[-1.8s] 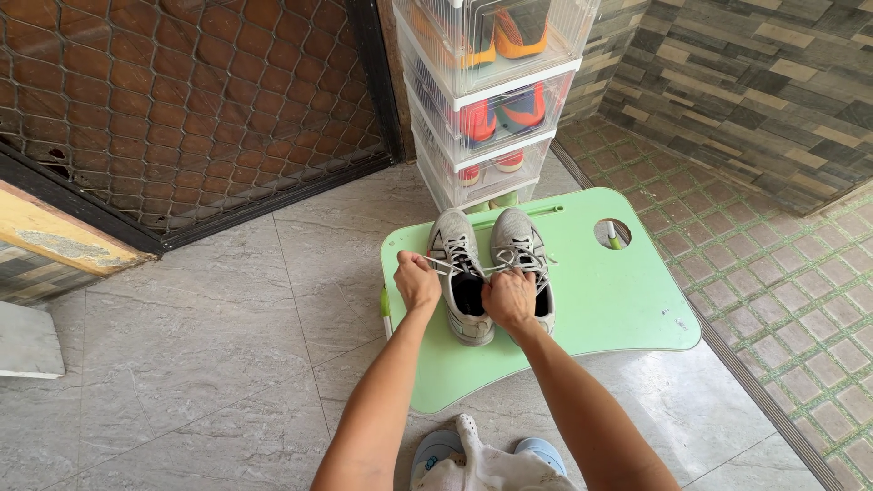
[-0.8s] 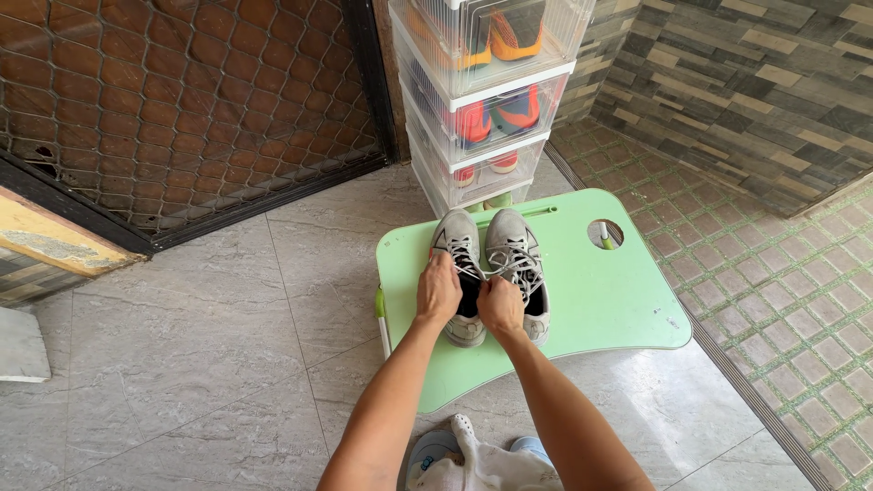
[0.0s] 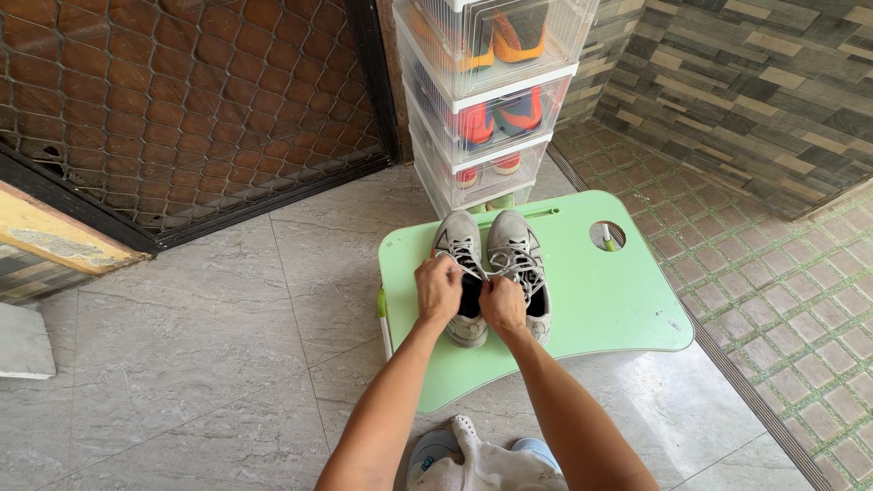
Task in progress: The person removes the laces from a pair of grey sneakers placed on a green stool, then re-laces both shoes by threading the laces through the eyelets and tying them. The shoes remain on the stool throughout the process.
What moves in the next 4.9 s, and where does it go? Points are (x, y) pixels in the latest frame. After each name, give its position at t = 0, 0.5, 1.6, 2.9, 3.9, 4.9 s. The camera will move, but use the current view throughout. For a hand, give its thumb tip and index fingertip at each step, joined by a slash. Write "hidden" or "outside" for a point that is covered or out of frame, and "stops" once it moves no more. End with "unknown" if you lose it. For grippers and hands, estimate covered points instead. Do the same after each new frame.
left hand: (457, 269)/(454, 272) (473, 273)/(476, 269) (471, 271)/(471, 269) (476, 271)/(476, 268) (445, 261)/(436, 247) (444, 259)/(440, 257)
right hand: (486, 282)/(488, 288) (486, 282)/(489, 287) (484, 282)/(487, 286) (490, 278)/(493, 286) (511, 237)/(509, 238) (467, 289)/(474, 261)

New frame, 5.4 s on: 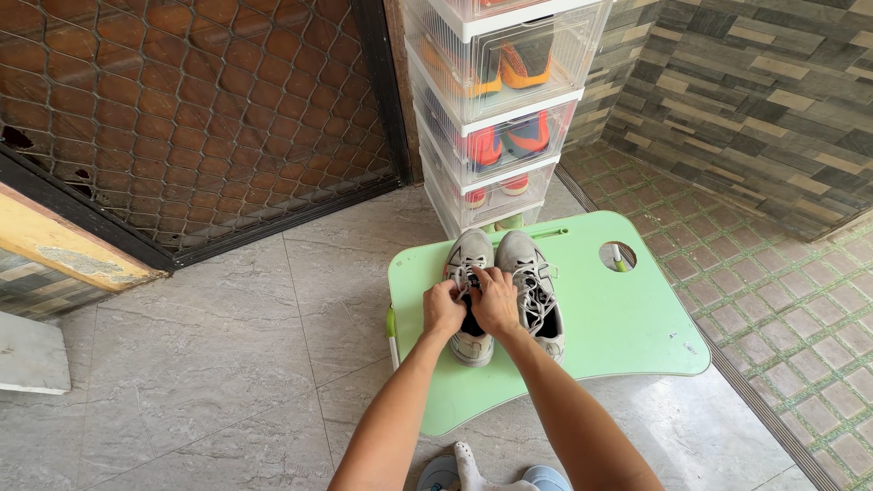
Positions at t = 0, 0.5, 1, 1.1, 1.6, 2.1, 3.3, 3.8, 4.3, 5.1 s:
right hand: (474, 292)/(474, 265) (480, 265)/(479, 263) (468, 268)/(464, 258) (486, 266)/(477, 252) (461, 245)/(462, 256) (436, 245)/(431, 239) (470, 290)/(466, 279) (478, 282)/(478, 280) (474, 289)/(474, 285) (500, 269)/(502, 271)

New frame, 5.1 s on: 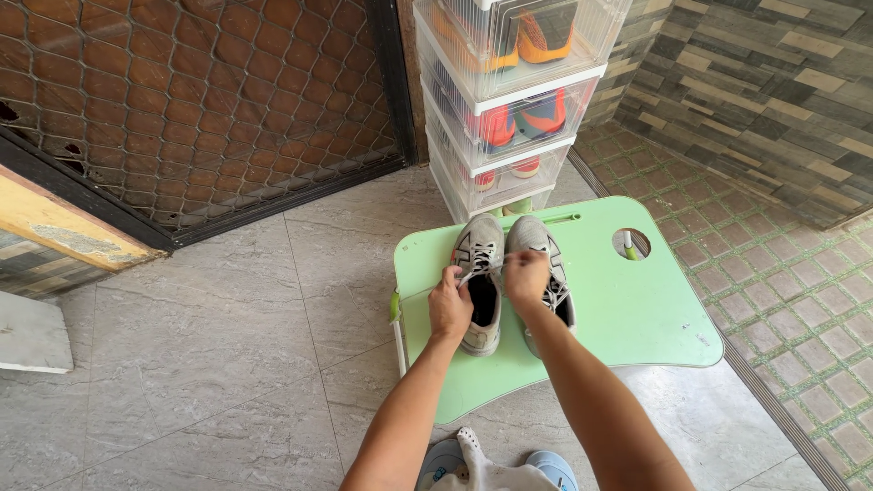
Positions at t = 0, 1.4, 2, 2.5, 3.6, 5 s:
white shoelace: (484, 263) (482, 261) (485, 268) (497, 278) (481, 263) (485, 268)
left hand: (464, 286)/(459, 270) (471, 280)/(469, 282) (464, 284)/(466, 280) (462, 283)/(464, 282) (467, 283)/(466, 280) (468, 279)/(476, 274)
right hand: (508, 258)/(510, 259) (480, 286)/(479, 279) (509, 270)/(508, 264) (551, 250)/(550, 251) (480, 287)/(478, 281) (495, 288)/(501, 283)

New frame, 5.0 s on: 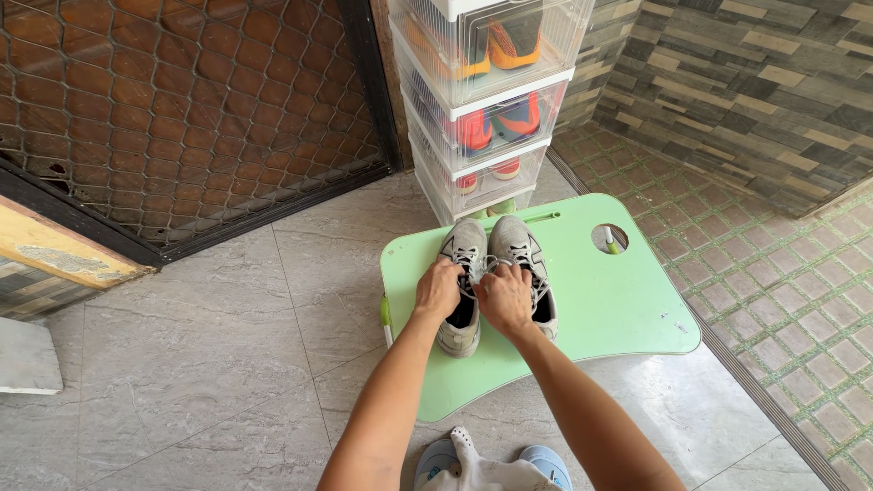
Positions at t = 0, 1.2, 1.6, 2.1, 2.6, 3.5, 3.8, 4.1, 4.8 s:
white shoelace: (468, 267) (440, 282) (460, 273) (459, 275) (459, 270) (453, 271) (453, 263) stops
left hand: (452, 280)/(460, 274) (377, 269)/(369, 273) (457, 276)/(459, 263) (442, 313)/(444, 284) (434, 285)/(434, 258) (451, 274)/(447, 271) (473, 287)/(478, 277) stops

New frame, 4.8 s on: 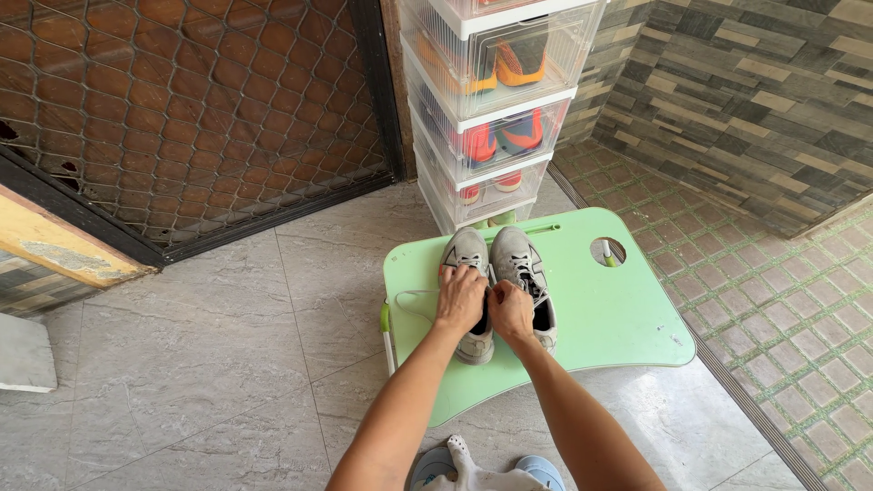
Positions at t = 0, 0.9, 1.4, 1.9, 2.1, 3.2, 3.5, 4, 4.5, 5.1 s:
grey sneaker: (469, 293) (471, 301) (478, 300) (505, 291) (504, 293) stops
grey sneaker: (524, 286) (524, 286) (528, 291) (562, 281) stops
white shoelace: (467, 266) (471, 285) (506, 267) (506, 267) (506, 267) (521, 263) (519, 274) (505, 285) (519, 267) (508, 278)
left hand: (475, 289)/(480, 283) (450, 286)/(448, 283) (468, 311)/(476, 295) (491, 296)/(500, 282) (497, 295)/(500, 283) (503, 284)/(504, 287) (483, 277)/(484, 280) (459, 278)/(462, 266) (505, 289)/(507, 288) (465, 270)/(464, 258)
right hand: (492, 291)/(495, 292) (495, 296)/(500, 301) (519, 312)/(521, 288) (545, 305)/(550, 281) (535, 291)/(541, 282) (523, 293)/(526, 296) (523, 294)/(525, 298) (518, 297)/(517, 302) (516, 293)/(520, 299) (518, 296)/(517, 281)

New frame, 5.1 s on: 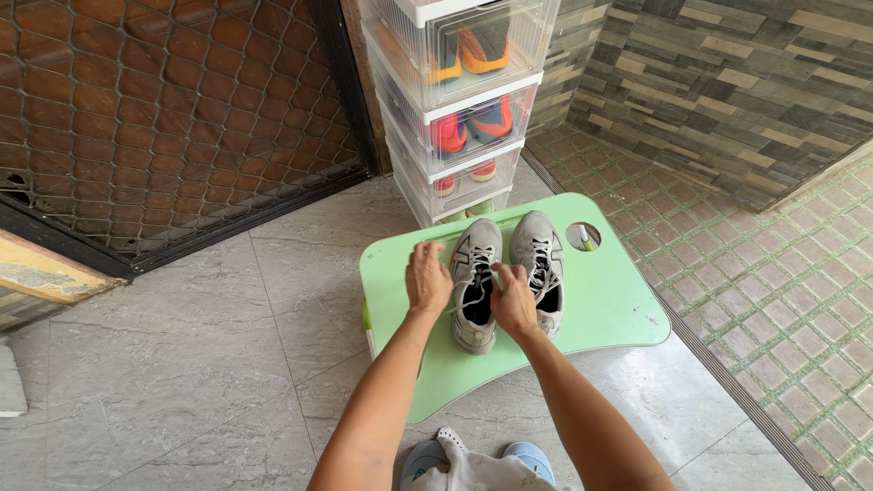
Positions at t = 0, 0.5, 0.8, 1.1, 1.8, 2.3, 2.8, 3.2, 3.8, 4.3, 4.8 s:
white shoelace: (471, 271) (469, 267) (466, 268) (458, 276) (441, 272) (470, 268) (475, 274) (479, 274) (471, 272) (452, 264) (460, 279)
left hand: (442, 266)/(440, 254) (463, 288)/(458, 281) (462, 290)/(460, 282) (462, 278)/(456, 275) (417, 264)/(415, 260) (468, 286)/(475, 283) (463, 276)/(464, 275) (466, 275)/(467, 266) (461, 249)/(462, 249) (447, 211)/(449, 214) (433, 269)/(410, 231)
right hand: (496, 288)/(495, 274) (487, 301)/(487, 293) (481, 295)/(479, 277) (479, 298)/(480, 275) (493, 290)/(486, 276) (494, 291)/(488, 280) (495, 291)/(489, 282) (494, 290)/(489, 282) (493, 295)/(489, 286) (490, 302)/(484, 284) (478, 305)/(477, 293)

